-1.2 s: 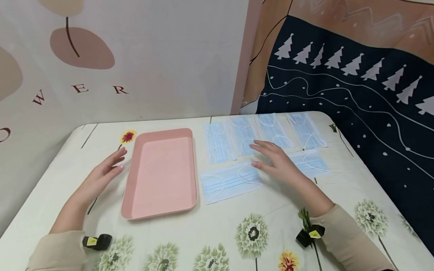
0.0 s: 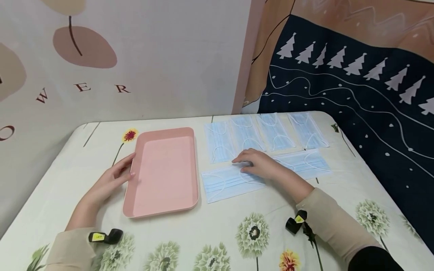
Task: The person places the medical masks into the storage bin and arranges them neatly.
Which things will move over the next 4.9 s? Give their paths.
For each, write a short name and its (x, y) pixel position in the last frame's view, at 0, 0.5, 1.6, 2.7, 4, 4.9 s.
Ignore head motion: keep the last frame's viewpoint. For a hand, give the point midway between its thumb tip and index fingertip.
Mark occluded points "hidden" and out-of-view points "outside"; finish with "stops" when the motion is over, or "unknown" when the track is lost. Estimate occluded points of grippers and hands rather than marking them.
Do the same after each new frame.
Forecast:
blue medical mask: (233, 181) (234, 181) (234, 181) (233, 167) (201, 148) (173, 156)
right hand: (230, 167) (228, 169) (233, 169) (238, 155) (210, 145) (181, 153)

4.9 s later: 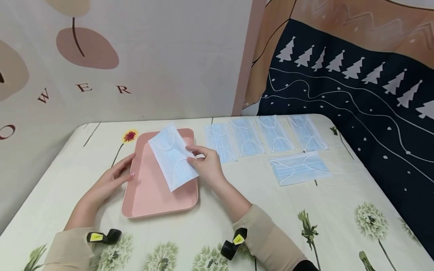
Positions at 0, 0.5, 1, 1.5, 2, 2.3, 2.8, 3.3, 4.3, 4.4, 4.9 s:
blue medical mask: (173, 157) (167, 160) (166, 163) (163, 167) (158, 170) stops
right hand: (181, 154) (171, 156) (168, 157) (165, 162) (161, 171) (161, 174) (161, 175) (160, 169) (195, 144) (199, 142) (214, 136)

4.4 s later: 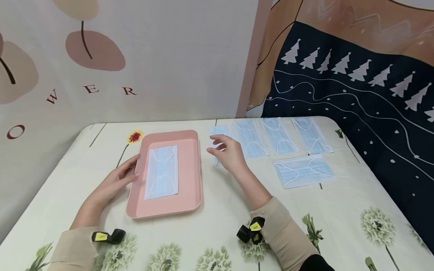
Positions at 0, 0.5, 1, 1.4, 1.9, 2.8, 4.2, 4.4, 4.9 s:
right hand: (203, 144) (218, 138) (226, 140) (226, 144) (226, 145) (227, 144) (224, 145) (224, 143) (222, 136)

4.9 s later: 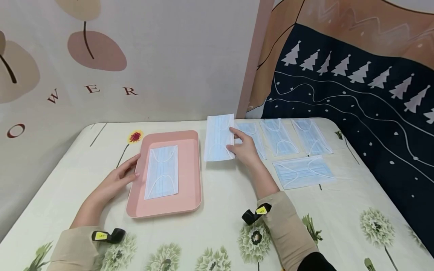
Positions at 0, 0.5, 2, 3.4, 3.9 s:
blue medical mask: (220, 138) (213, 134) (178, 156) (161, 169) (161, 170)
right hand: (222, 137) (217, 134) (174, 153) (162, 164) (164, 167)

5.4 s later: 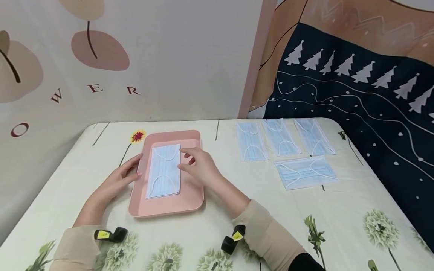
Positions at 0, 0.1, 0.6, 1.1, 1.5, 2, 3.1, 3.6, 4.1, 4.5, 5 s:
right hand: (173, 158) (177, 157) (200, 148) (224, 138) (239, 134) (253, 136) (255, 143) (256, 144) (254, 144) (253, 140) (249, 134)

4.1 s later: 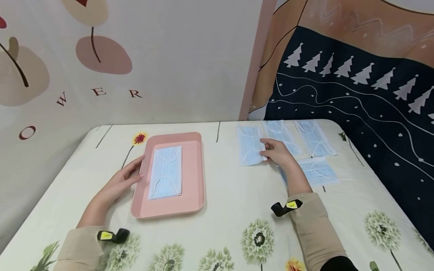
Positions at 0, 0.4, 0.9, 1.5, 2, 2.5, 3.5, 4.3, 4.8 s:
blue medical mask: (252, 145) (251, 143) (247, 137) (244, 135) (235, 135) (217, 139) (181, 152) (164, 162) (163, 167)
right hand: (255, 146) (254, 142) (249, 136) (242, 133) (234, 134) (217, 138) (180, 151) (161, 161) (162, 165)

